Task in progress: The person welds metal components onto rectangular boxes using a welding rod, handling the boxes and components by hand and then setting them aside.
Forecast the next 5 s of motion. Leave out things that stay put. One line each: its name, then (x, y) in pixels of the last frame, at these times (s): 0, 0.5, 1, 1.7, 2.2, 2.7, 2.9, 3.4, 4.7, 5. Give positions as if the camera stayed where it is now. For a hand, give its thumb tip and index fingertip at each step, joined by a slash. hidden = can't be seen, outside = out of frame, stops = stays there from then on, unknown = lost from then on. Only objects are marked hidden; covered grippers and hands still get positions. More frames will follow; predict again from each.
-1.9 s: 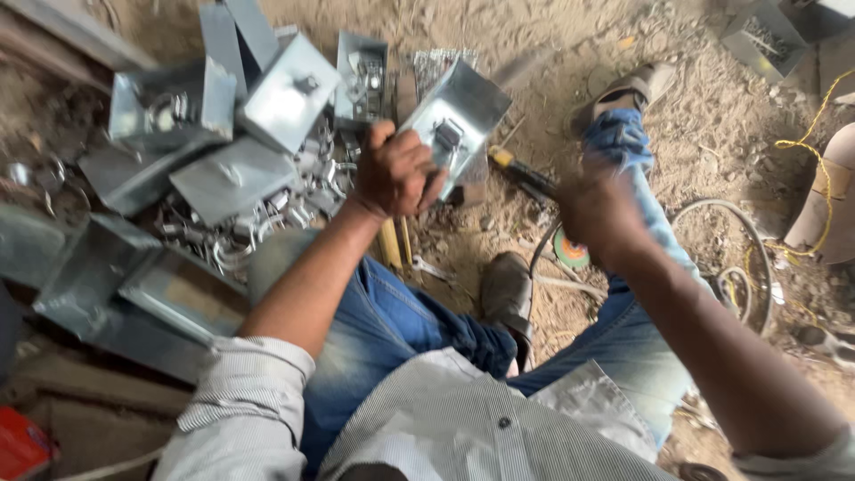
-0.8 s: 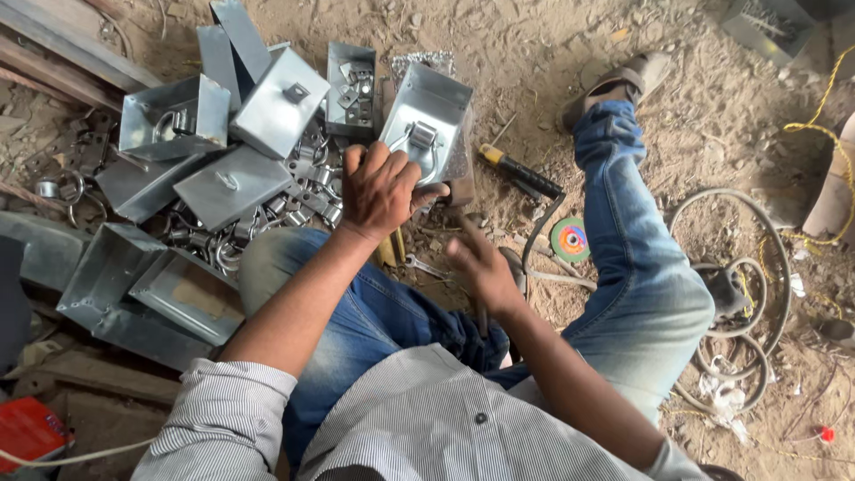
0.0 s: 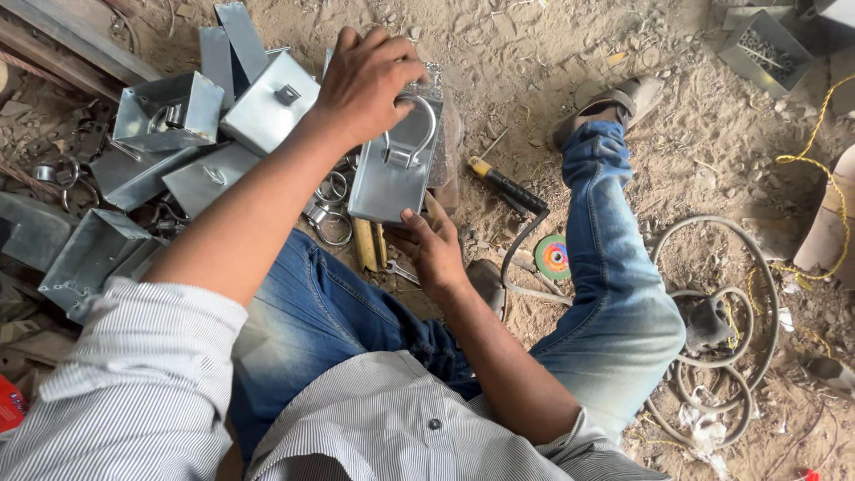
galvanized metal box with ring handle and lug: (397, 158) (399, 153) (412, 137) (388, 137) (358, 150) (350, 163) (347, 163) (358, 158) (359, 167) (357, 166)
yellow and black electrode holder with welding rod: (505, 186) (505, 186) (505, 186) (505, 186) (505, 186) (498, 193) (500, 187) (503, 197) (388, 223) (388, 222)
left hand: (412, 108)/(416, 81) (413, 96)/(409, 69) (429, 212)/(402, 182) (313, 90)/(340, 120) (265, 129)/(301, 132) (269, 147)/(307, 151) (278, 151)/(309, 157) (311, 157)/(328, 173) (317, 164)/(334, 176) (318, 161)/(332, 173)
right hand: (408, 212)/(413, 189) (419, 201)/(419, 190) (447, 184)/(416, 193) (533, 178)/(506, 166) (511, 178)/(529, 165) (513, 212)/(516, 195) (513, 205)/(520, 188) (504, 228)/(505, 201) (372, 242)/(396, 223) (373, 243)/(396, 224)

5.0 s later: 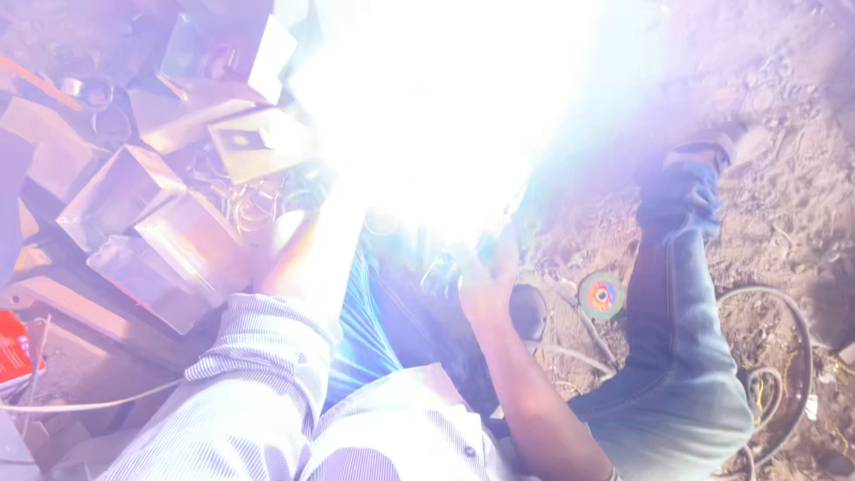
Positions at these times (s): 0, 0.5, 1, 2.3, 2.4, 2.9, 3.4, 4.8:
galvanized metal box with ring handle and lug: (427, 139) (425, 137) (428, 138) (430, 135) (430, 136) (431, 137) (439, 135) (464, 134)
yellow and black electrode holder with welding rod: (482, 220) (483, 218) (480, 218) (488, 217) (488, 216) (484, 218) (548, 227) (527, 227)
left hand: (386, 123)/(399, 140) (387, 124)/(395, 142) (390, 126)/(406, 141) (387, 123)/(398, 137) (388, 124)/(398, 138) (393, 120)/(398, 141) (377, 118)/(404, 129) (375, 147)/(418, 132)
right hand: (451, 235)/(473, 219) (451, 238)/(470, 218) (446, 234)/(465, 217) (457, 235)/(475, 216) (457, 235)/(473, 215) (453, 236)/(466, 223) (503, 240)/(527, 227) (485, 239)/(513, 223)

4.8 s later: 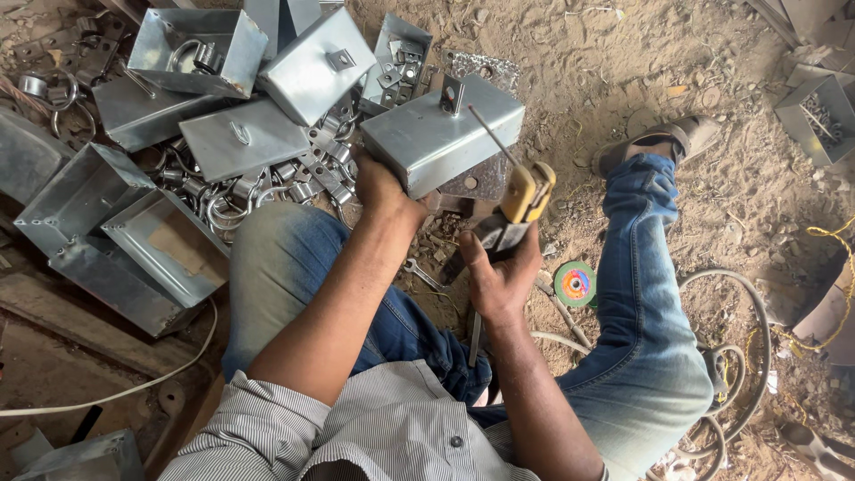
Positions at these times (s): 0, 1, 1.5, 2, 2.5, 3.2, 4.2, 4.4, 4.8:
yellow and black electrode holder with welding rod: (509, 222) (505, 217) (509, 217) (521, 217) (505, 223) (504, 231) (502, 228) (521, 231) (541, 234)
left hand: (354, 147)/(396, 131) (357, 150)/(398, 132) (357, 149)/(394, 144) (356, 154)/(392, 141) (357, 154)/(396, 139) (358, 153)/(394, 130) (373, 134)/(403, 120) (362, 140)/(397, 126) (360, 149)/(394, 129)
right hand: (468, 235)/(494, 219) (463, 234)/(486, 219) (472, 231)/(491, 223) (494, 231)/(499, 227) (468, 238)/(489, 222) (466, 243)/(501, 212) (461, 243)/(488, 212) (478, 244)/(514, 219) (495, 244)/(526, 231)

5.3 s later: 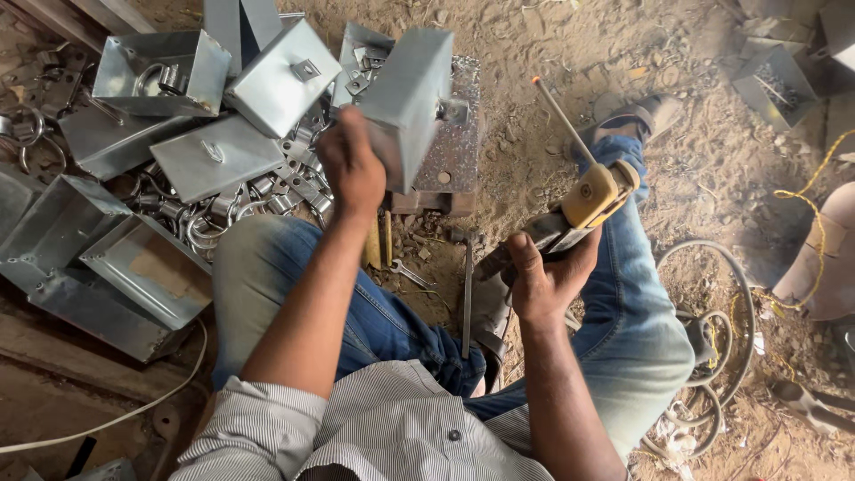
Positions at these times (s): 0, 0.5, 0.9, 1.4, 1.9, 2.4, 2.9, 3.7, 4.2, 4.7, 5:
galvanized metal box with ring handle and lug: (405, 107) (431, 111) (433, 112) (434, 113) (435, 114) (433, 113) (434, 111) (430, 105) (442, 97) (465, 105) (463, 104)
yellow and black electrode holder with welding rod: (568, 223) (512, 213) (512, 210) (507, 211) (505, 210) (553, 215) (545, 213) (565, 217) (562, 215) (543, 217) (535, 219)
left hand: (335, 112)/(363, 141) (369, 123)/(375, 154) (372, 125)/(375, 152) (368, 127)/(379, 156) (371, 128)/(373, 154) (369, 123)/(370, 150) (365, 124)/(369, 151) (344, 86)/(366, 116) (375, 55)/(392, 70) (403, 67)/(411, 79) (410, 65)/(417, 76)
right hand: (516, 236)/(555, 208) (474, 226)/(503, 211) (465, 223)/(493, 213) (465, 225)/(494, 208) (465, 224)/(490, 205) (510, 218)/(543, 204) (499, 221)/(533, 207) (519, 218)/(555, 204) (516, 221)/(546, 208) (498, 225)/(529, 209) (491, 228)/(523, 211)

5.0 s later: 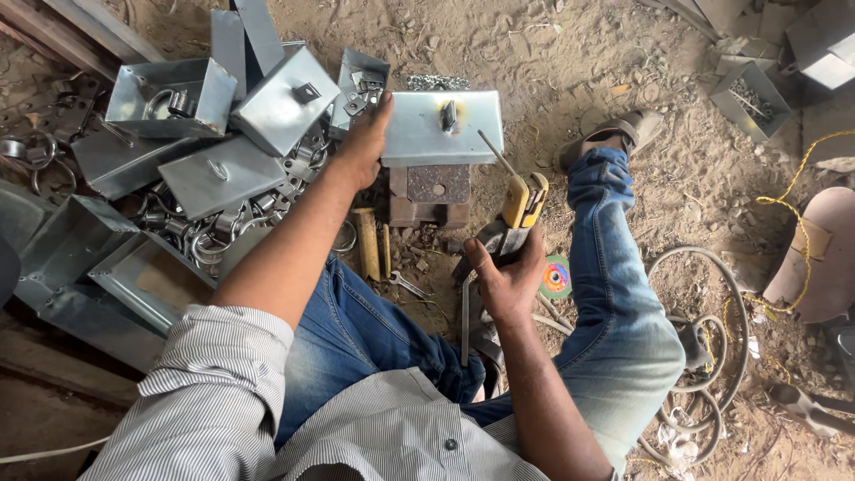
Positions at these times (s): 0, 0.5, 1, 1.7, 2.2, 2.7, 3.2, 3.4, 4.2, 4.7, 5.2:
yellow and black electrode holder with welding rod: (510, 231) (513, 230) (517, 229) (501, 190) (500, 183) (497, 186) (498, 185) (507, 181) stops
left hand: (389, 94)/(397, 104) (398, 93)/(398, 101) (380, 100)/(360, 102) (464, 248)/(464, 219) (461, 243)/(461, 217) (461, 245)/(462, 220) (450, 230)/(446, 211) (416, 187)/(350, 116) (403, 176)/(373, 92) (400, 177)/(374, 93) (383, 154)/(367, 103)
right hand: (470, 241)/(500, 224) (472, 238)/(500, 224) (475, 236)/(505, 222) (466, 199)/(491, 185) (463, 194)/(487, 179) (462, 197)/(485, 180) (463, 196)/(487, 182) stops

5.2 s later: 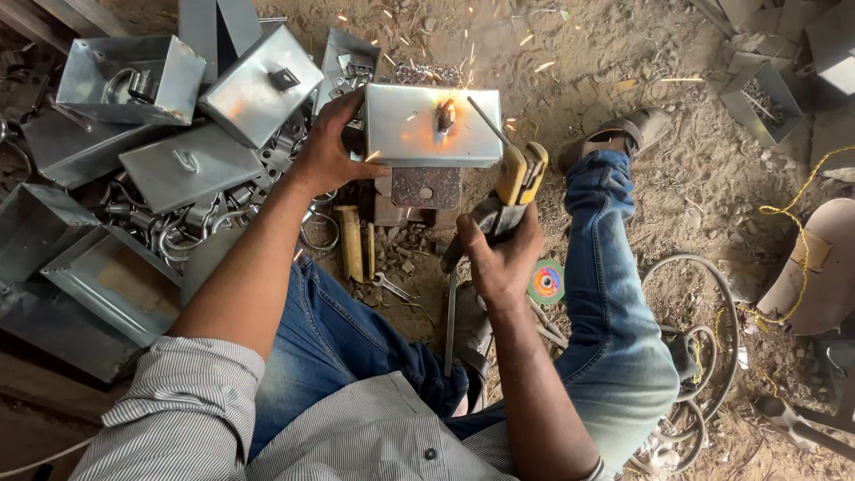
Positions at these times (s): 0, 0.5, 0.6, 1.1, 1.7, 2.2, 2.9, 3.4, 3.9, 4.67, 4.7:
galvanized metal box with ring handle and lug: (433, 126) (432, 127) (433, 128) (433, 127) (433, 126) (433, 122) (449, 119) stops
yellow and black electrode holder with welding rod: (508, 206) (501, 204) (502, 205) (513, 213) (527, 223) (536, 229) (528, 272) (525, 279) stops
left hand: (372, 155)/(358, 97) (386, 178)/(363, 91) (374, 175)/(358, 96) (385, 167)/(356, 92) (389, 176)/(359, 83) (383, 176)/(348, 88) (349, 184)/(340, 159) (386, 161)/(375, 126) (394, 175)/(378, 143) (390, 167)/(377, 133) (391, 167)/(377, 132)
right hand: (463, 219)/(489, 199) (459, 219)/(483, 203) (463, 218)/(485, 206) (471, 218)/(496, 205) (482, 233)/(507, 223) (491, 239)/(516, 228) (504, 274)/(508, 273) (495, 282)/(502, 283) (498, 280)/(504, 276) (492, 283)/(498, 280) (492, 283)/(497, 281)

